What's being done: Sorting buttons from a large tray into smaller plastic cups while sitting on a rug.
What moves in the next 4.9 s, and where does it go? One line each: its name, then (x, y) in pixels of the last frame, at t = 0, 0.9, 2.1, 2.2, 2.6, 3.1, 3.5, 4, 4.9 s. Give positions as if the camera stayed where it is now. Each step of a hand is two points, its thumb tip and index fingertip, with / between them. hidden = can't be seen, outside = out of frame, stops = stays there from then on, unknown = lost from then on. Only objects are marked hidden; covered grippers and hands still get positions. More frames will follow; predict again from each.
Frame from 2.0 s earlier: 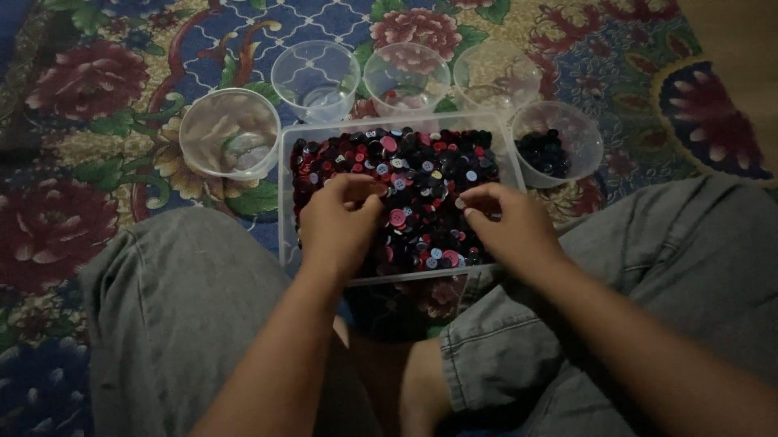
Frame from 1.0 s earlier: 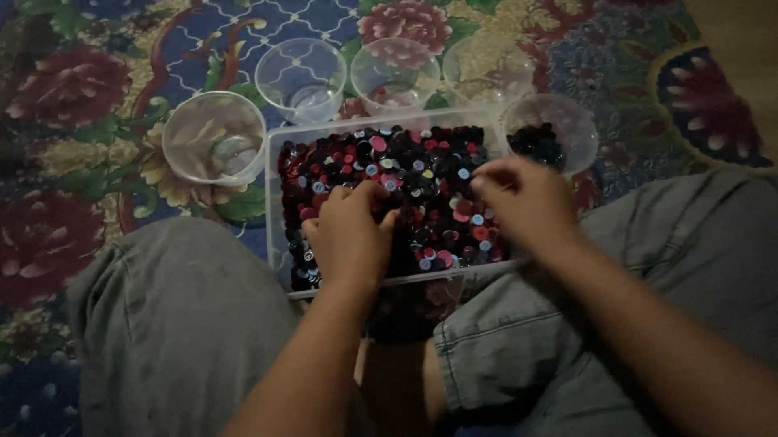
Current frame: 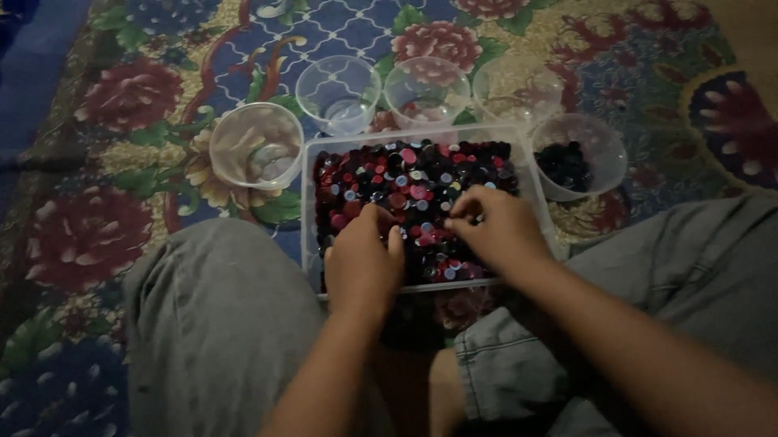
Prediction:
small dark button: hidden hidden (475, 179) (477, 177) (467, 197) hidden hidden hidden hidden
small dark button: hidden hidden hidden hidden hidden (431, 222) (440, 226) (529, 161) hidden
left hand: (395, 234)/(389, 230) (536, 157)/(518, 154) (424, 253)/(423, 242) (426, 253)/(424, 241) (432, 226)/(423, 212) (432, 233)/(430, 227) (438, 236)/(435, 234) (528, 172)/(513, 159) (448, 277)/(408, 252)
right hand: (453, 226)/(457, 218) (501, 250)/(491, 234) (481, 191)/(481, 182) (481, 188)/(481, 180) (473, 214)/(479, 198) (514, 193)/(511, 183) (506, 208)/(496, 195) (477, 259)/(486, 258) (478, 268)/(482, 258)

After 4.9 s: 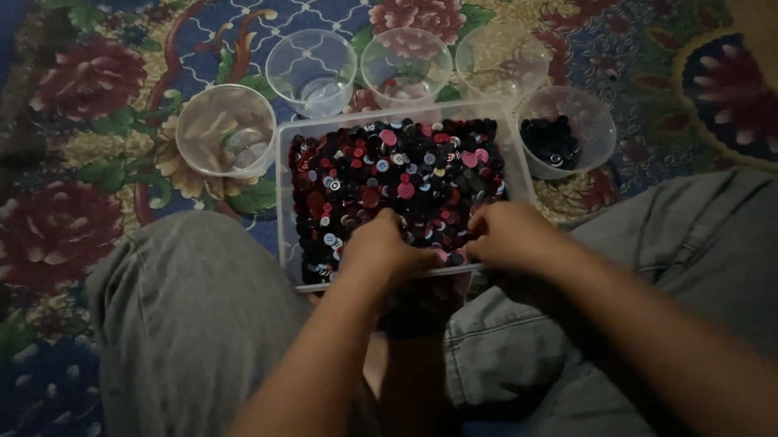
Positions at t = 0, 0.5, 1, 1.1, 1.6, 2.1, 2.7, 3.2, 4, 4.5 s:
small dark button: hidden hidden hidden hidden hidden hidden hidden (458, 194) (452, 163) (543, 121)
left hand: (440, 257)/(398, 233) (405, 185)/(373, 165) (368, 209)/(367, 195) (370, 213)/(375, 200) (396, 183)/(392, 171) (403, 192)/(399, 181) (416, 181)/(407, 178) (427, 150)/(418, 146) (423, 170)/(424, 168) (439, 180)/(440, 166)
right hand: (471, 246)/(475, 236) (458, 170)/(458, 166) (469, 207)/(461, 189) (464, 204)/(458, 188) (421, 178)/(421, 159) (518, 127)/(534, 124) (466, 196)/(473, 173) (464, 207)/(466, 191) (459, 175)/(462, 168) (546, 133)/(552, 123)

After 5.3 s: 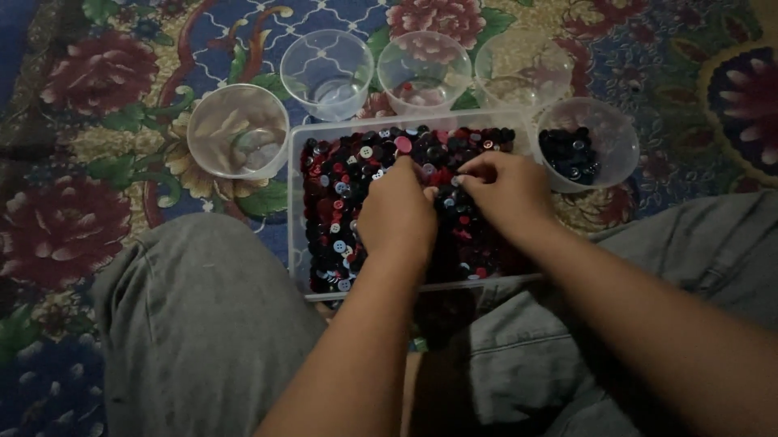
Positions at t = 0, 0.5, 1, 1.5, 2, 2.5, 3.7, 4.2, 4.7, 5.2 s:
small dark button: (456, 175) (558, 140) hidden hidden hidden hidden hidden hidden hidden hidden
left hand: (430, 194)/(418, 183) (468, 200)/(463, 198) (549, 150)/(527, 136) (388, 163)/(363, 142) (398, 225)/(392, 217) (415, 248)/(376, 231) (379, 182)/(374, 173) (400, 207)/(382, 192) (411, 176)/(395, 163) (402, 184)/(398, 178)
right hand: (470, 184)/(467, 173) (559, 151)/(564, 144) (549, 201)/(542, 183) (436, 218)/(451, 166) (446, 259)/(436, 236) (447, 270)/(459, 238) (489, 197)/(479, 169) (483, 215)/(481, 200) (464, 214)/(472, 189) (473, 204)/(475, 198)

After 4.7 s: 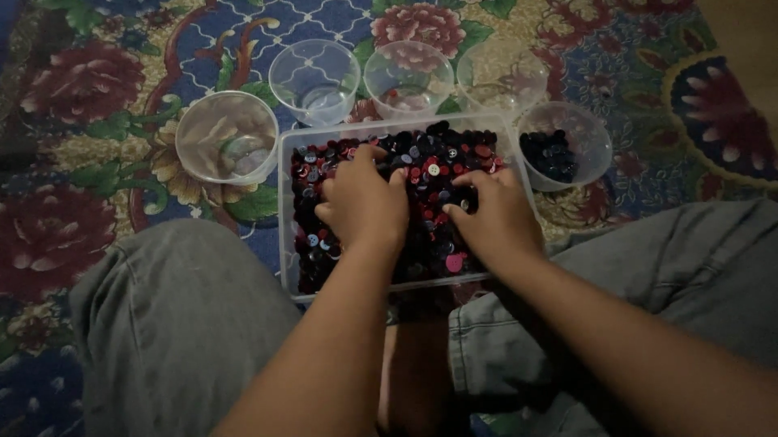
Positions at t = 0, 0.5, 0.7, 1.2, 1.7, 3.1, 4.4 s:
left hand: (400, 175)/(384, 163) (390, 183)/(387, 177) (381, 196)/(379, 185) (364, 202)/(366, 184) (432, 215)/(434, 200) (423, 206)/(418, 204) (417, 197)/(411, 199)
right hand: (451, 212)/(458, 188) (460, 202)/(462, 196) (462, 199)/(467, 192) (553, 139)/(569, 113) (457, 210)/(456, 193) (459, 196)/(462, 190) (481, 207)/(483, 202)

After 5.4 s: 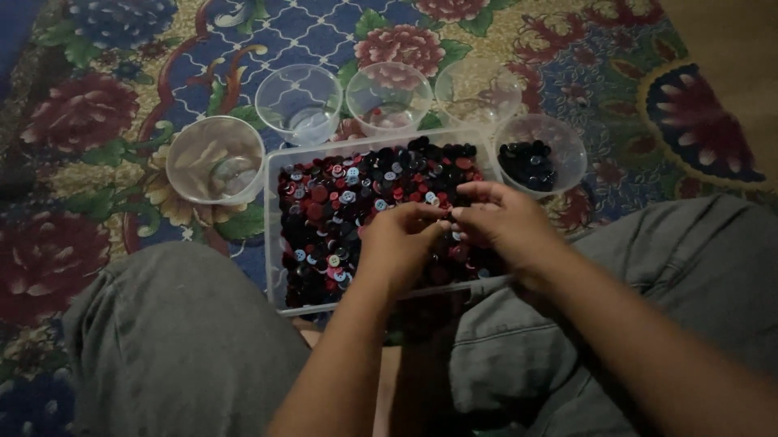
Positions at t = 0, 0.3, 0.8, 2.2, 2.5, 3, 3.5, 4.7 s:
small dark button: (449, 217) (448, 219) (536, 145) hidden hidden hidden hidden hidden
small dark button: hidden hidden hidden hidden (406, 182) (415, 199) (423, 228) hidden
left hand: (446, 229)/(445, 217) (445, 233)/(444, 226) (396, 230)/(400, 226) (390, 201)/(386, 199) (402, 192)/(396, 186) (416, 209)/(412, 196) (424, 242)/(415, 230) (391, 213)/(384, 195)
right hand: (449, 216)/(456, 190) (449, 226)/(459, 194) (538, 159)/(545, 138) (429, 210)/(424, 203) (440, 204)/(436, 194) (508, 151)/(512, 136) (429, 241)/(431, 226) (407, 207)/(405, 186)

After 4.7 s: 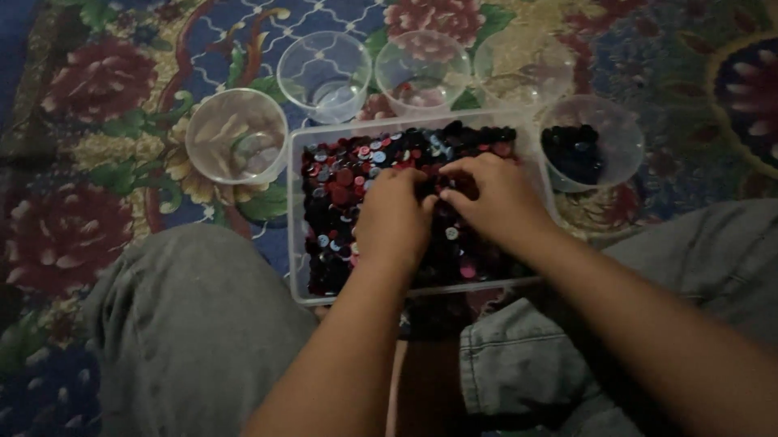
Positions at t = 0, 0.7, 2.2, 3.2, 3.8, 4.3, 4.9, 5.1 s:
left hand: (430, 203)/(423, 183) (435, 207)/(435, 198) (372, 176)/(330, 153) (380, 202)/(386, 172) (437, 228)/(436, 212) (416, 219)/(415, 212) (397, 215)/(397, 210) (397, 218)/(398, 208)
right hand: (448, 197)/(446, 174) (477, 204)/(474, 192) (477, 192)/(492, 154) (506, 204)/(491, 170) (450, 235)/(447, 210) (464, 221)/(470, 209) (469, 219)/(479, 209) (471, 227)/(483, 214)

